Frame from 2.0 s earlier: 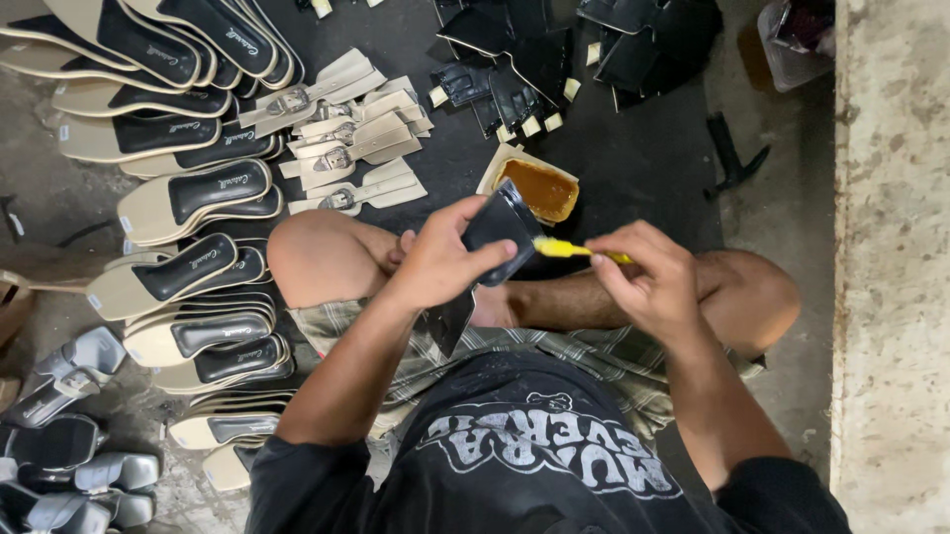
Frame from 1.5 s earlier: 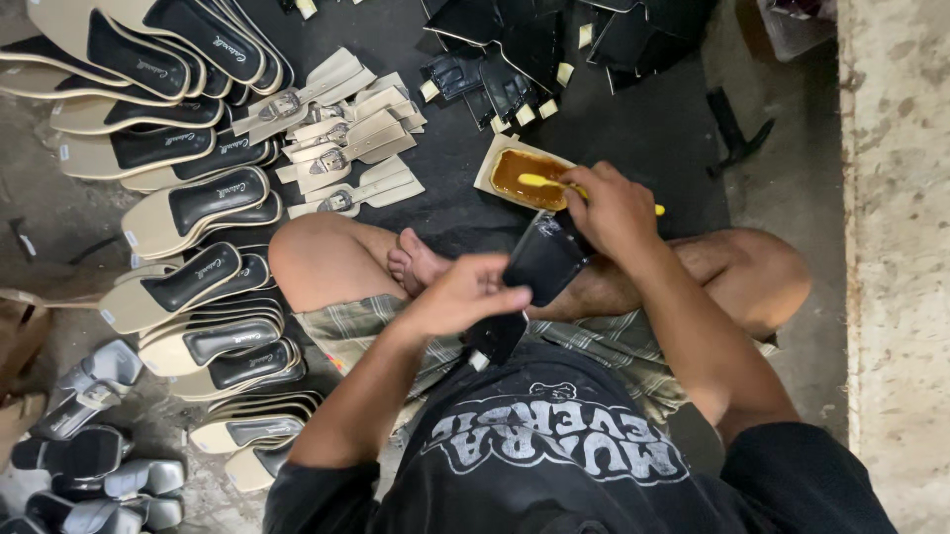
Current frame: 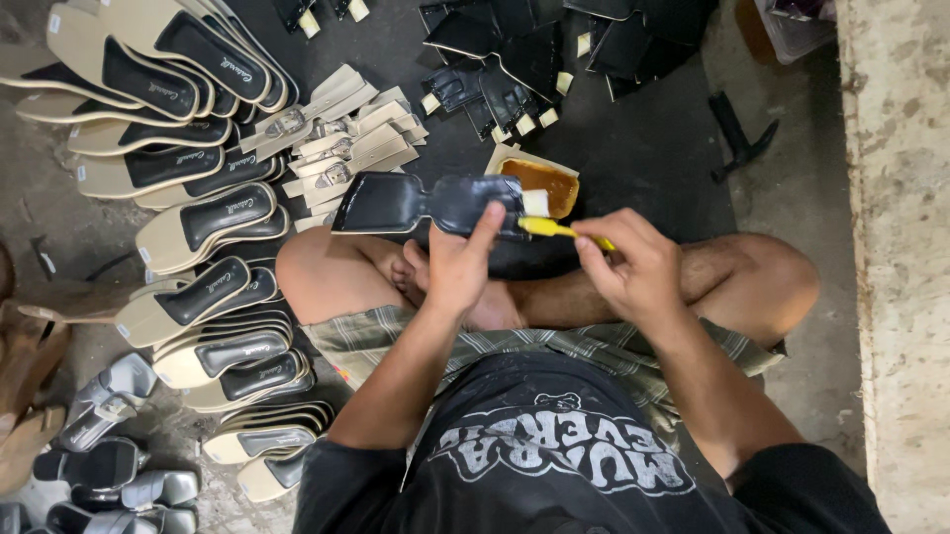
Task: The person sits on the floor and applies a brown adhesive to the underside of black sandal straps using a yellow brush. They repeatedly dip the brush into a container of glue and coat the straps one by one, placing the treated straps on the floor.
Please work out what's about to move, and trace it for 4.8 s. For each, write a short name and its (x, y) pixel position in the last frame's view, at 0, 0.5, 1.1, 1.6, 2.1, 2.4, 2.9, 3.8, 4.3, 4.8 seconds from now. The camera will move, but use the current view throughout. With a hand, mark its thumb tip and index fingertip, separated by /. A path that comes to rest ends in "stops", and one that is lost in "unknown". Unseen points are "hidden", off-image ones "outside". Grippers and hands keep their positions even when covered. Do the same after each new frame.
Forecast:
yellow glue brush: (576, 234) (578, 205) (562, 210) (649, 163) (634, 158) (597, 178) (625, 236) (569, 252) (574, 220) (621, 229)
black and beige sandal strap: (427, 205) (424, 226) (422, 227) (328, 50) outside outside stops
black and beige sandal strap: (350, 133) (350, 133) (350, 133) (350, 133) (350, 133) (341, 130) (332, 128) (468, 302) (504, 319) (422, 250)
left hand: (499, 208)/(497, 193) (487, 211)/(463, 183) (483, 216)/(469, 191) (344, 52)/(334, 52) outside (384, 178)/(361, 117) (349, 134)/(304, 91) (512, 277)/(515, 255) (534, 296)/(537, 290) (465, 286)/(461, 258)
right hand: (580, 236)/(576, 222) (584, 212)/(583, 198) (571, 218)/(566, 204) (649, 167)/(651, 158) (640, 164)/(642, 155) (601, 184)/(602, 171) (602, 234)/(601, 222) (579, 255)/(574, 244) (561, 224)/(559, 212) (597, 225)/(599, 215)

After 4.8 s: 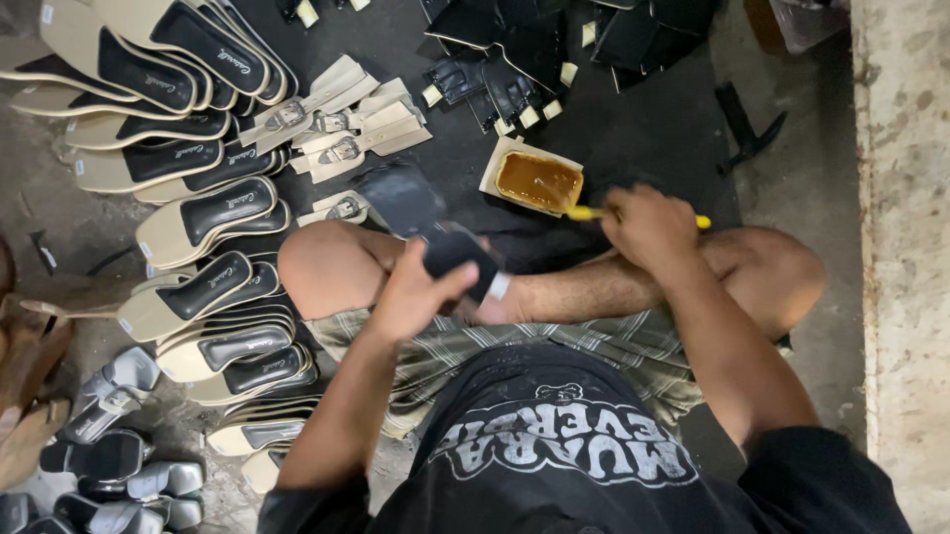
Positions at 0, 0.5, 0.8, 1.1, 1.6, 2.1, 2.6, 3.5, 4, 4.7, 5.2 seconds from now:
yellow glue brush: (629, 217) (590, 207) (579, 239) (590, 204) (583, 203) (586, 184) (682, 156) (639, 153) (614, 205) (576, 217) (577, 211)
black and beige sandal strap: (430, 234) (457, 190) (435, 193) (455, 193) (433, 202) (436, 199) (348, 78) outside stops
black and beige sandal strap: (304, 108) (304, 108) (304, 108) (304, 108) (304, 108) (304, 108) (304, 108) (285, 111) (352, 134) (477, 283) (496, 293)
left hand: (472, 272)/(468, 245) (510, 207)/(483, 176) (494, 199)/(468, 174) (510, 204)/(489, 174) (479, 197)/(449, 164) (473, 190)/(458, 164) (365, 86)/(341, 68) (341, 101)/(318, 69) (364, 103)/(347, 108) (520, 258)/(524, 221) (528, 264)/(537, 239)
right hand: (605, 212)/(607, 202) (593, 212)/(591, 200) (585, 241)/(583, 227) (594, 208)/(593, 194) (590, 209)/(590, 195) (589, 201)/(585, 187) (685, 161)/(689, 150) (641, 160)/(643, 148) (602, 209)/(604, 200) (586, 223)/(582, 210) (582, 216)/(578, 203)

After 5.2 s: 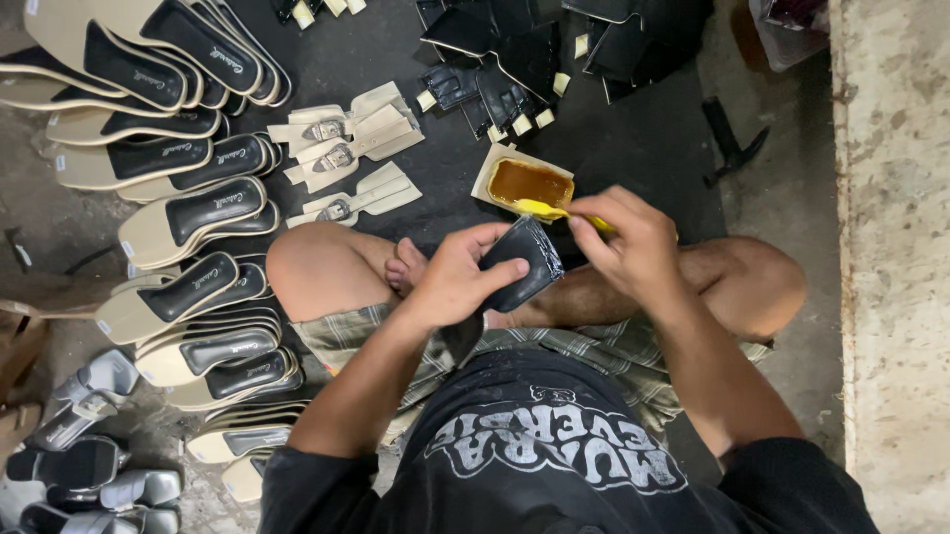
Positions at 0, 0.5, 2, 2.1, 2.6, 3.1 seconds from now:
yellow glue brush: (572, 215) (594, 197) (579, 199) (575, 206) (576, 199) (660, 160)
black and beige sandal strap: (493, 294) (476, 298) (434, 215) (427, 214) (438, 214) (377, 140)
left hand: (523, 266)/(531, 243) (480, 348)/(480, 329) (491, 214)/(488, 201) (483, 213)/(482, 196) (483, 207)/(482, 187) (426, 161)/(411, 157)
right hand: (576, 221)/(573, 207) (581, 200)/(582, 192) (583, 206)/(583, 192) (580, 213)/(581, 198) (580, 211)/(576, 197) (662, 168)/(664, 156)

